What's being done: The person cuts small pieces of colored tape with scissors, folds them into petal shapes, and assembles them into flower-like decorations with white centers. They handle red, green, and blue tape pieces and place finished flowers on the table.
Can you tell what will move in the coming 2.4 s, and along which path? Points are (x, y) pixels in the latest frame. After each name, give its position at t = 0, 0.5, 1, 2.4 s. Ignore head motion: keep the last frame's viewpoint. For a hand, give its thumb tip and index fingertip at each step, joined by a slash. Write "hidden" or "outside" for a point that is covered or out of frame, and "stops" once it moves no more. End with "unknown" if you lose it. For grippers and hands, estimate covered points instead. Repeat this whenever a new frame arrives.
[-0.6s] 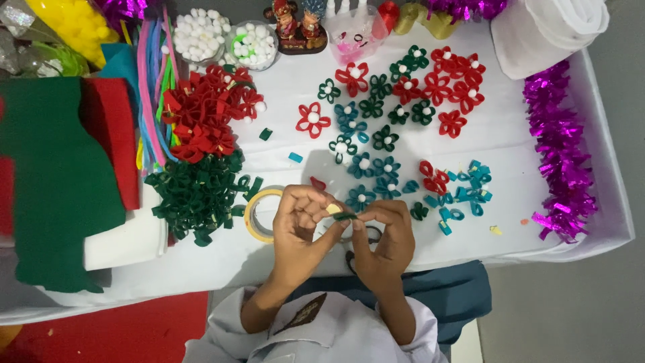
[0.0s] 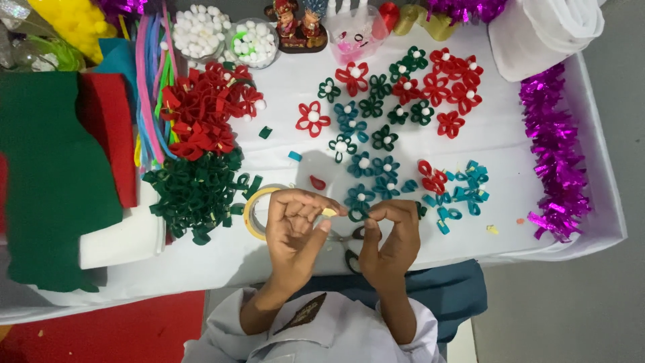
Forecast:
small dark green felt loop: (357, 215) (396, 209) stops
small yellow tape piece: (329, 212) (309, 191) (228, 168) hidden
left hand: (329, 219)/(312, 201) (304, 202)/(293, 180) (231, 175)/(206, 157) (215, 116)/(182, 64)
right hand: (375, 211)/(369, 215) (408, 210)/(407, 212) (410, 221)/(415, 224) (407, 220)/(409, 219)

